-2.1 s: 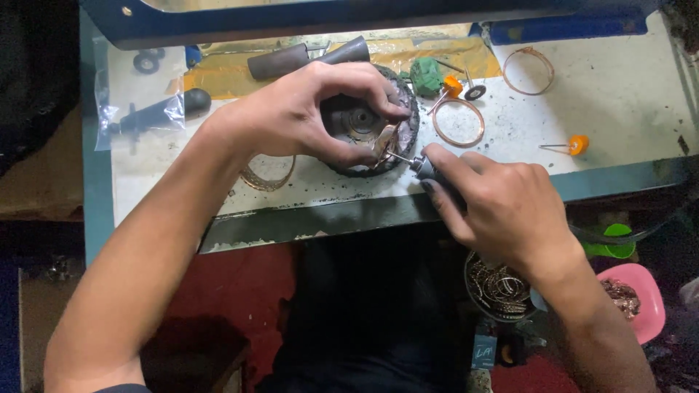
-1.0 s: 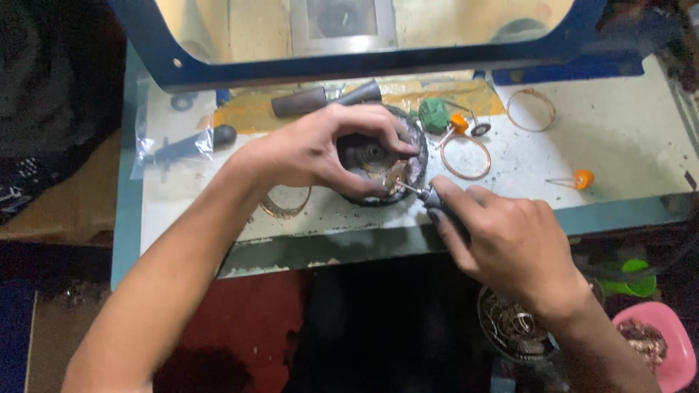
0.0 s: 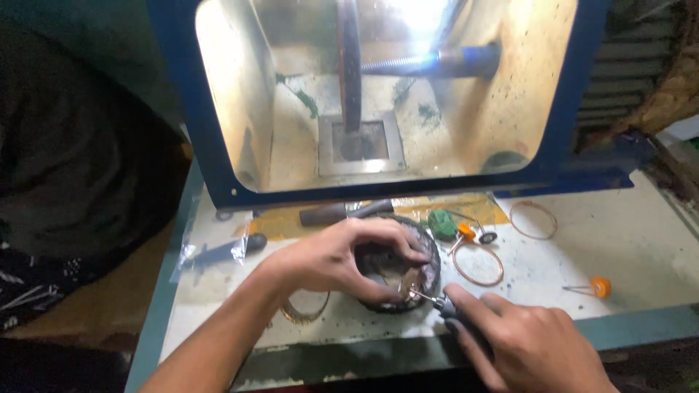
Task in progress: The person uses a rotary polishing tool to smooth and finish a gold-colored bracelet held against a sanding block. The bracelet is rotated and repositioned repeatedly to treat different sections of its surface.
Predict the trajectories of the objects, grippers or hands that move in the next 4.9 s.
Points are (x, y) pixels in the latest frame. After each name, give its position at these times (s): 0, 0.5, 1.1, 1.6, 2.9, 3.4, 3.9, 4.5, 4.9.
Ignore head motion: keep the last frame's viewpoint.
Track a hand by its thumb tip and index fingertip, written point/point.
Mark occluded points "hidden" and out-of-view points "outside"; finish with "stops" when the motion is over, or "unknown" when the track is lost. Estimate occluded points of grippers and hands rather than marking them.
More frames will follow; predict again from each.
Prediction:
rotary polishing tool: (449, 308) (444, 306) (447, 304) (445, 304) (499, 300) (450, 305) (446, 311) (450, 304) (449, 305)
left hand: (397, 301)/(419, 268) (392, 298)/(417, 263) (393, 299)/(415, 266) (391, 301)/(411, 268) (387, 300)/(424, 269) (393, 302)/(423, 277) (389, 310)/(417, 283) (392, 310)/(425, 273) (391, 310)/(423, 271)
right hand: (457, 336)/(450, 289) (453, 330)/(444, 288) (454, 328)/(448, 285) (451, 325)/(446, 284) (504, 321)/(503, 282) (453, 323)/(450, 284) (454, 330)/(448, 295) (455, 325)/(453, 286) (450, 327)/(452, 290)

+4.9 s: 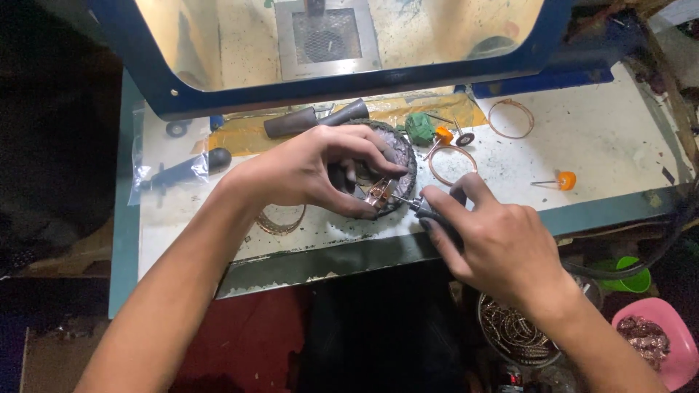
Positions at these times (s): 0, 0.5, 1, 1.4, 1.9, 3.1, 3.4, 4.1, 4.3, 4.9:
gold-colored bracelet: (381, 191) (379, 193) (377, 186) (376, 185) (375, 186) (382, 173) stops
rotary polishing tool: (426, 209) (424, 213) (424, 200) (411, 203) (409, 214) (418, 196) (417, 195) (424, 185) (414, 194) (423, 190)
left hand: (369, 216)/(402, 175) (364, 219)/(393, 182) (369, 210)/(379, 178) (368, 207)/(373, 174) (365, 207)/(373, 176) (378, 183)/(402, 158) (379, 183)/(402, 158) (379, 177)/(400, 152) (379, 177)/(399, 155) (380, 184)/(402, 159)
right hand: (426, 228)/(430, 194) (430, 234)/(427, 200) (428, 220)/(426, 185) (410, 222)/(418, 189) (411, 232)/(410, 189) (423, 216)/(419, 167) (421, 217)/(419, 171) (426, 205)/(426, 165) (421, 212)/(416, 167) (425, 208)/(427, 165)

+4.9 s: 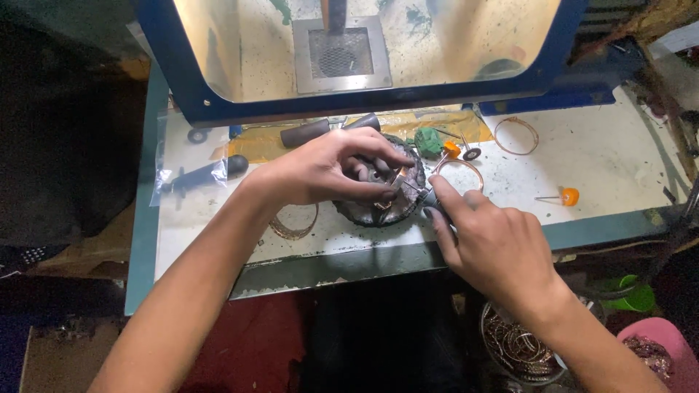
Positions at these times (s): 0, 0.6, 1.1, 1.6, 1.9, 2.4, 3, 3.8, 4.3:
gold-colored bracelet: (394, 184) (394, 182) (394, 181) (394, 182) (395, 177) (397, 177) (389, 185) (404, 174) (409, 165)
rotary polishing tool: (431, 200) (425, 205) (426, 198) (430, 198) (427, 206) (429, 200) (481, 177) (466, 172) (480, 190)
left hand: (393, 192)/(413, 170) (391, 188)/(412, 166) (391, 186)/(412, 164) (391, 189)/(412, 166) (392, 184)/(410, 162) (395, 180)/(413, 160) (385, 205)/(415, 166) (398, 192)/(414, 154) (406, 189)/(429, 137)
right hand: (434, 218)/(436, 177) (428, 222)/(429, 184) (431, 216)/(432, 177) (431, 217)/(435, 179) (431, 222)/(432, 184) (430, 218)/(438, 180) (480, 192)/(489, 158) (464, 188)/(473, 156) (476, 202)/(482, 179)

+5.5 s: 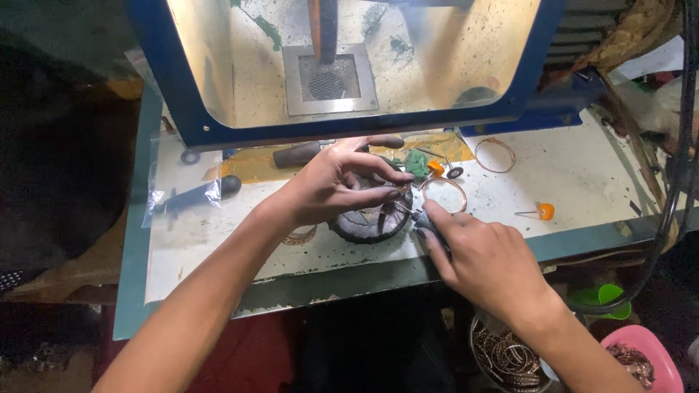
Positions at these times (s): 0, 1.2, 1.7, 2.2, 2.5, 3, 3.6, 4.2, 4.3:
gold-colored bracelet: (402, 192) (385, 201) (392, 199) stops
rotary polishing tool: (424, 222) (467, 219) (417, 220) (427, 212) (418, 213) (420, 213) (420, 212) (422, 210) (417, 215)
left hand: (395, 201)/(402, 188) (375, 198)/(386, 189) (382, 211)/(400, 189) (383, 203)/(401, 186) (385, 200)/(401, 180) (385, 199)/(401, 179) (388, 196)/(403, 176) stops
right hand: (428, 237)/(426, 202) (469, 238)/(467, 203) (415, 237)/(419, 201) (429, 231)/(428, 196) (422, 230)/(421, 192) (426, 233)/(424, 195) (422, 229)/(421, 192) (426, 222)/(423, 197) (424, 226)/(419, 198)

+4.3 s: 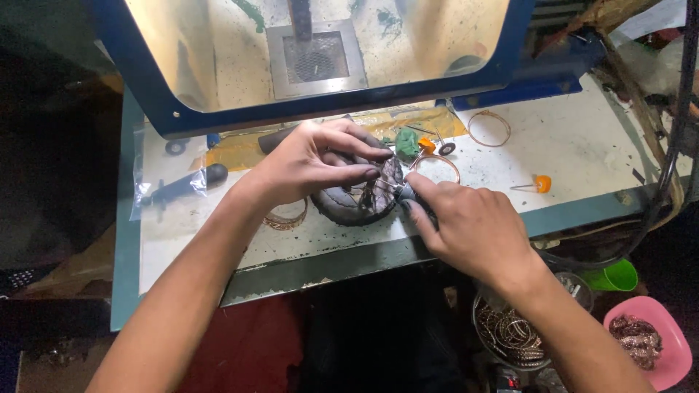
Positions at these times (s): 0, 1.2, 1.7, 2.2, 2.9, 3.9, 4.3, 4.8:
gold-colored bracelet: (378, 175) (371, 189) (376, 184) (375, 178) (380, 174) (373, 181) (367, 169) (378, 176)
rotary polishing tool: (407, 194) (407, 204) (414, 201) (407, 200) (412, 194) (419, 183) (440, 179) (436, 199)
left hand: (378, 177)/(386, 154) (367, 208)/(385, 171) (370, 199)/(386, 163) (372, 193)/(385, 158) (374, 189)/(384, 155) (359, 173)/(367, 163) (354, 193)/(385, 139) (372, 194)/(389, 145)
right hand: (414, 205)/(410, 177) (413, 220)/(400, 185) (420, 214)/(411, 185) (412, 217)/(407, 181) (414, 208)/(413, 185) (385, 192)/(403, 185) (412, 190)/(432, 185) (433, 214)/(437, 192)

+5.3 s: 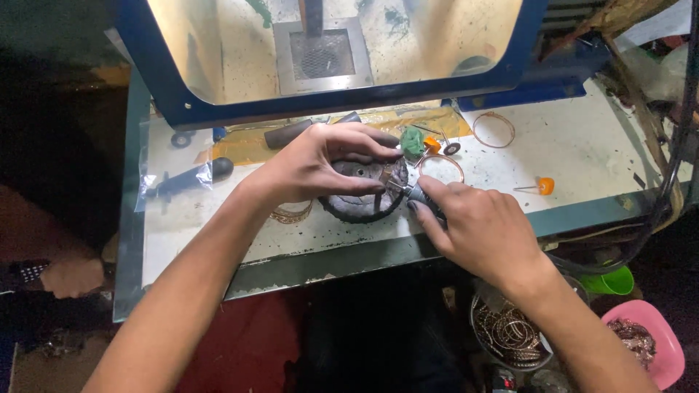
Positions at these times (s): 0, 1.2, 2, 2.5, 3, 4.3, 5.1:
rotary polishing tool: (418, 193) (416, 200) (416, 211) (416, 205) (415, 205) (414, 209) (418, 203)
left hand: (384, 192)/(397, 155) (374, 205)/(381, 175) (382, 203)/(397, 175) (378, 206)/(393, 167) (377, 206)/(391, 169) stops
right hand: (418, 207)/(420, 183) (419, 213)/(412, 182) (420, 222)/(408, 188) (416, 217)/(412, 191) (419, 217)/(413, 193) (420, 222)/(407, 190) (417, 220)/(420, 191)

